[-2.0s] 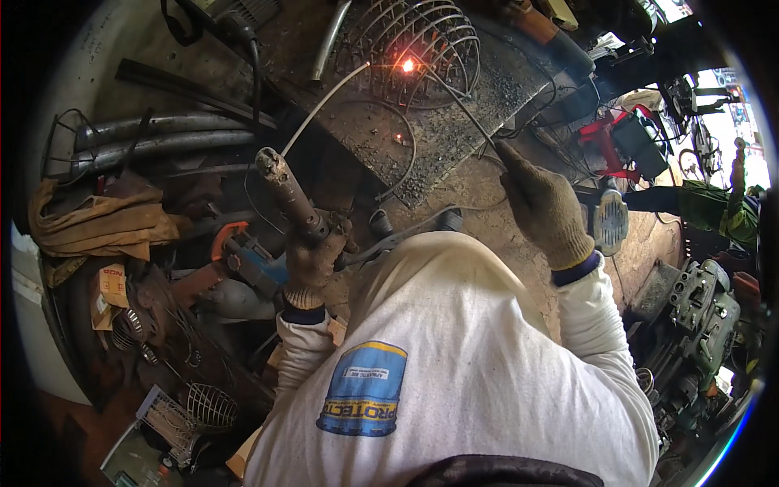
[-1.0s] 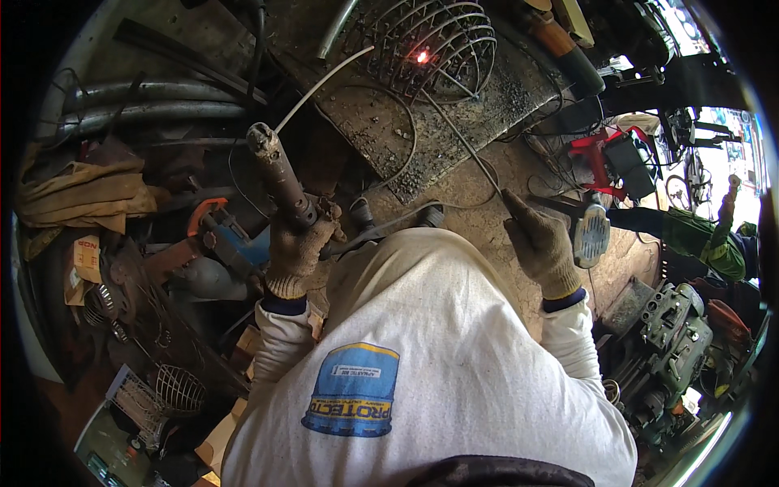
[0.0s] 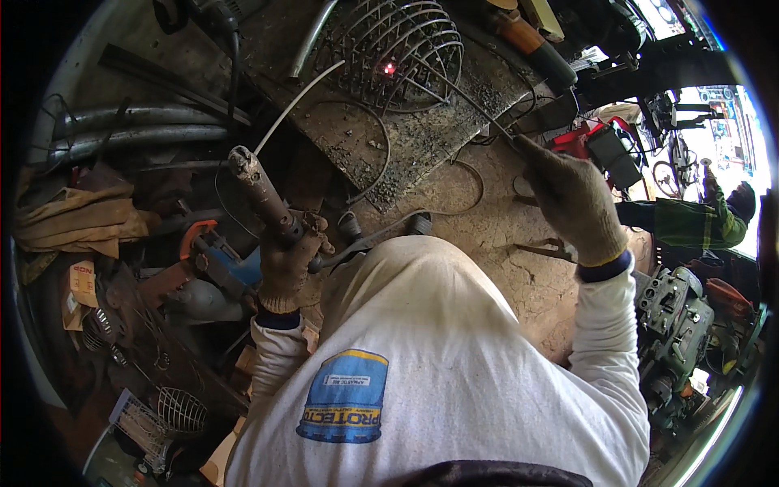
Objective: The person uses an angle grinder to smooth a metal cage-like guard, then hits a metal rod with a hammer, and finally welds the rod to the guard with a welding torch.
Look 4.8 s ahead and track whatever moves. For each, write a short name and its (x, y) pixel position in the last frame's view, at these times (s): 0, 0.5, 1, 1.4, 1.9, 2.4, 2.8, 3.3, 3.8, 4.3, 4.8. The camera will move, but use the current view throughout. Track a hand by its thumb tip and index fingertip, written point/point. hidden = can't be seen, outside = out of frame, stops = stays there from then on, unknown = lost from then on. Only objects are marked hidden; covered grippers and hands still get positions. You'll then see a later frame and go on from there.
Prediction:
welding electrode holder: (267, 198) (265, 195) (274, 195) (264, 209) (290, 220) (349, 206) (583, 120) (672, 114) (650, 64) (638, 60) (631, 65)
thin straight metal rod: (463, 97) (451, 100) (450, 100) (508, 112) (478, 45) stops
left hand: (317, 233)/(316, 221) (317, 232)/(314, 219) (326, 236)/(315, 219) (317, 243)/(303, 226) (343, 257)/(326, 243) (393, 240)/(381, 216) (563, 185)/(544, 159) (468, 192)/(458, 171) (367, 168)/(361, 155) (370, 164)/(367, 154) (377, 163)/(363, 154)
right hand: (531, 172)/(520, 138) (507, 167)/(497, 132) (505, 171)/(494, 138) (545, 178)/(537, 148) (491, 76)/(486, 60) (500, 128)/(495, 97) (500, 204)/(503, 166) (639, 127)/(640, 121) (637, 63)/(642, 68) (615, 55)/(629, 65) (611, 59)/(627, 65)

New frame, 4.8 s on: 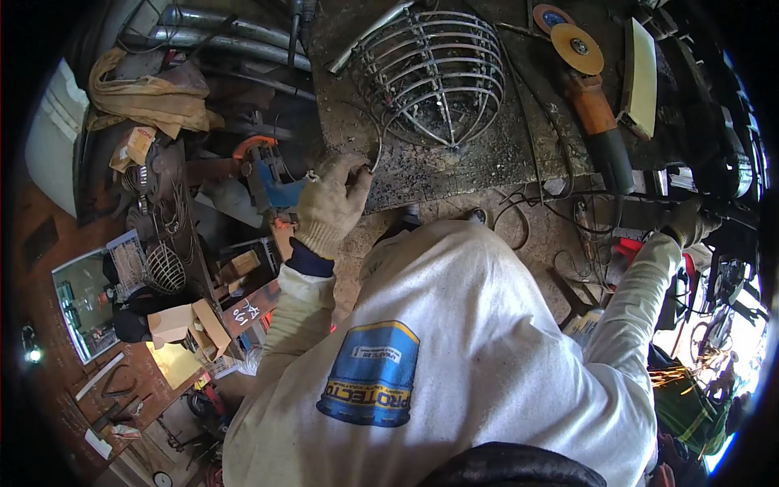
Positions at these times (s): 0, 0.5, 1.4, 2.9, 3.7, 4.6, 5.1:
welding electrode holder: (718, 213) (731, 233) hidden hidden hidden hidden hidden
hammer with steel pipe handle: (368, 32) (372, 29) (322, 39) (386, 168) (357, 162) (356, 158) (345, 159)
metal cage-like guard: (428, 78) (428, 78) (428, 78) (445, 82) (460, 88) (439, 80) (436, 80)
left hand: (366, 174)/(359, 160) (341, 67)/(334, 47) (310, 97)/(322, 95) (361, 73)/(366, 60) (378, 87)/(385, 68) (374, 76)/(373, 60) (368, 73)/(372, 59)
right hand: (701, 193)/(715, 210) (680, 229)/(695, 245) (427, 179)/(472, 144) (393, 212)/(417, 173) (369, 216)/(390, 166) stops

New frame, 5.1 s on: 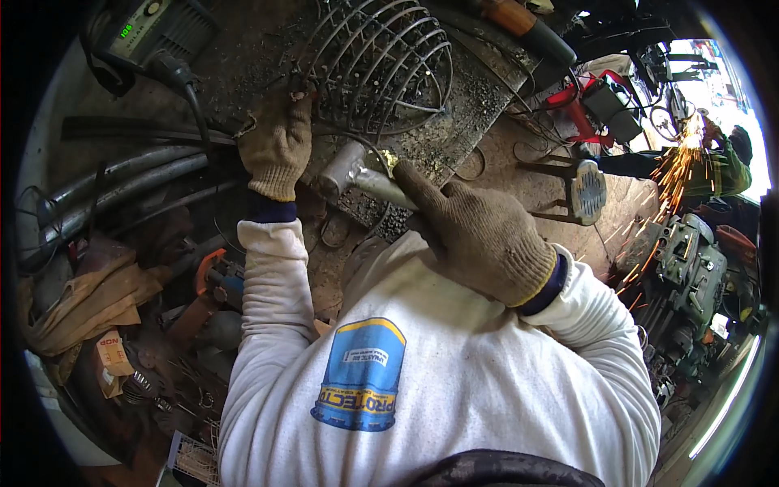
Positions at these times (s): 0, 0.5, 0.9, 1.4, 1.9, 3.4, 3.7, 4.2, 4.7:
hammer with steel pipe handle: (377, 185) (525, 113) (534, 100) (531, 91) (526, 96) (502, 114) (499, 120) stops
curved metal rod: (375, 149) (375, 149) (369, 161) (345, 164) (373, 142) (357, 158) (355, 160) (345, 156) (346, 159)
left hand: (300, 101)/(292, 86) (274, 123)/(261, 119) (372, 184)/(357, 171) (337, 196)/(327, 180) (364, 173)/(349, 165) (325, 155)/(307, 147) (363, 179)/(339, 160) (352, 190)/(347, 181) (346, 182)/(337, 172)
right hand: (427, 225)/(413, 161) (518, 146)/(516, 126) (529, 126)/(521, 109) (529, 118)/(518, 101) (525, 121)/(511, 102) (499, 135)/(492, 125) (495, 139)/(492, 138) (488, 143)/(487, 134) (488, 144)/(485, 137)

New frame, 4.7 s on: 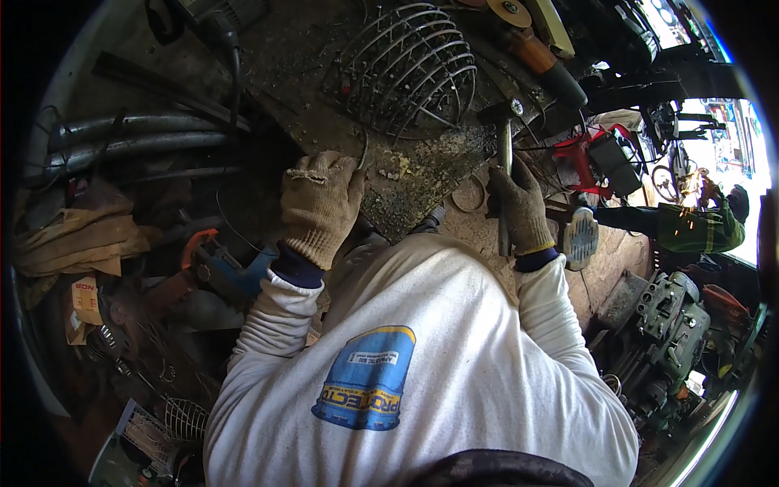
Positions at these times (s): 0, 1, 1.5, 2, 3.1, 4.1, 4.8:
welding electrode holder: hidden hidden hidden (629, 74) (555, 84) (279, 220) (269, 233)
thin straight metal rod: hidden hidden hidden hidden hidden (480, 68) (473, 125)
hammer with steel pipe handle: (504, 146) (506, 64) (484, 42) (506, 68) stops
curved metal rod: (365, 149) (363, 151) hidden hidden (350, 170) stops
left hand: (357, 176)/(351, 165) (358, 181)/(353, 155) (360, 167)/(351, 151) (423, 148)/(417, 134) (615, 159)/(597, 123) (394, 259)/(365, 235) (340, 266)/(322, 243)
right hand: (494, 167)/(492, 161) (503, 80)/(509, 58) (490, 59)/(485, 53) (613, 94)/(622, 102) (587, 156)/(582, 124) (504, 97)/(504, 94) (542, 187)/(533, 156)

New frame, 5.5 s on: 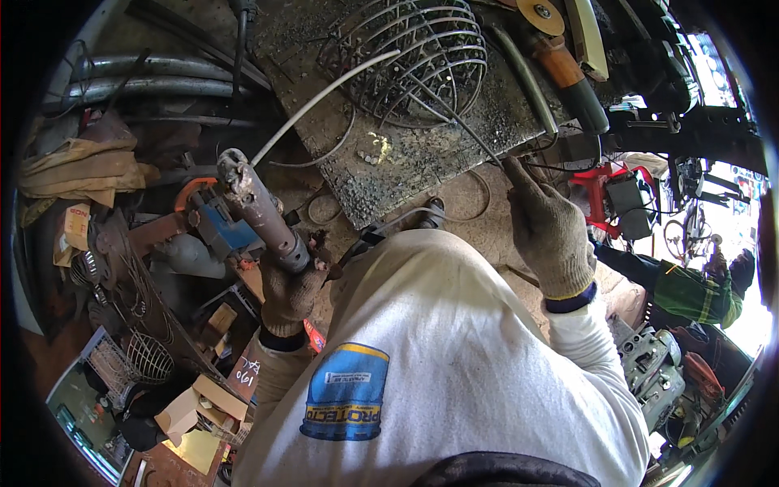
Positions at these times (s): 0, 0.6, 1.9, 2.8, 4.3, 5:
welding electrode holder: (263, 213) (273, 217) (276, 184) (264, 191) (257, 195) (285, 185)
thin straight metal rod: (453, 117) (456, 120) (468, 133) (465, 126) hidden (460, 124)
left hand: (324, 263)/(306, 242) (307, 264)/(300, 255) (306, 252)/(303, 238) (291, 253)/(291, 234) (294, 249)/(286, 235) (307, 250)/(304, 233)

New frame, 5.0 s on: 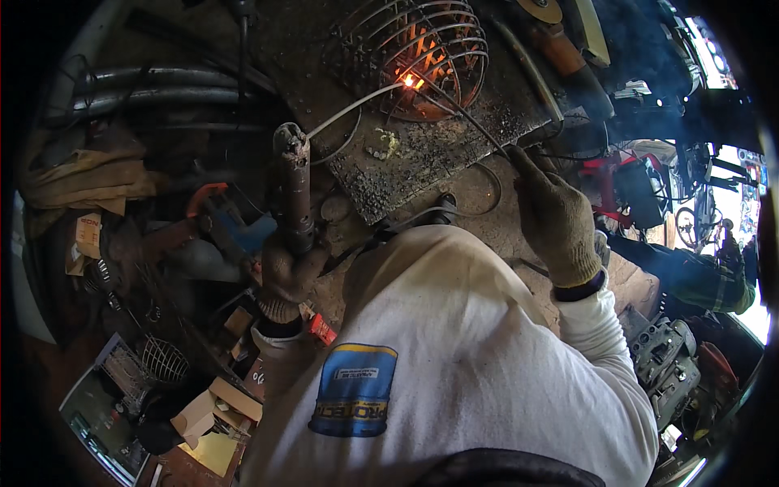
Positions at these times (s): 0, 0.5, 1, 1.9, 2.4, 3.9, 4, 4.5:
welding electrode holder: (295, 185) (298, 185) (266, 198) (244, 198) (252, 188) (689, 97) (686, 95) (681, 105)
thin straight metal rod: (465, 116) (473, 124) (471, 124) (490, 111) (503, 59) hidden hidden hidden
left hand: (319, 248)/(316, 232) (327, 244)/(318, 227) (304, 241)/(298, 237) (311, 250)/(300, 229) (310, 236)/(297, 211) (441, 209)/(434, 185) (436, 215)/(426, 192) (416, 210)/(415, 196)
right hand: (521, 187)/(515, 146) (522, 185)/(516, 153) (520, 187)/(508, 149) (559, 196)/(551, 160) (521, 104)/(519, 92) (667, 89)/(675, 106) (662, 85)/(668, 103) (662, 106)/(665, 114)

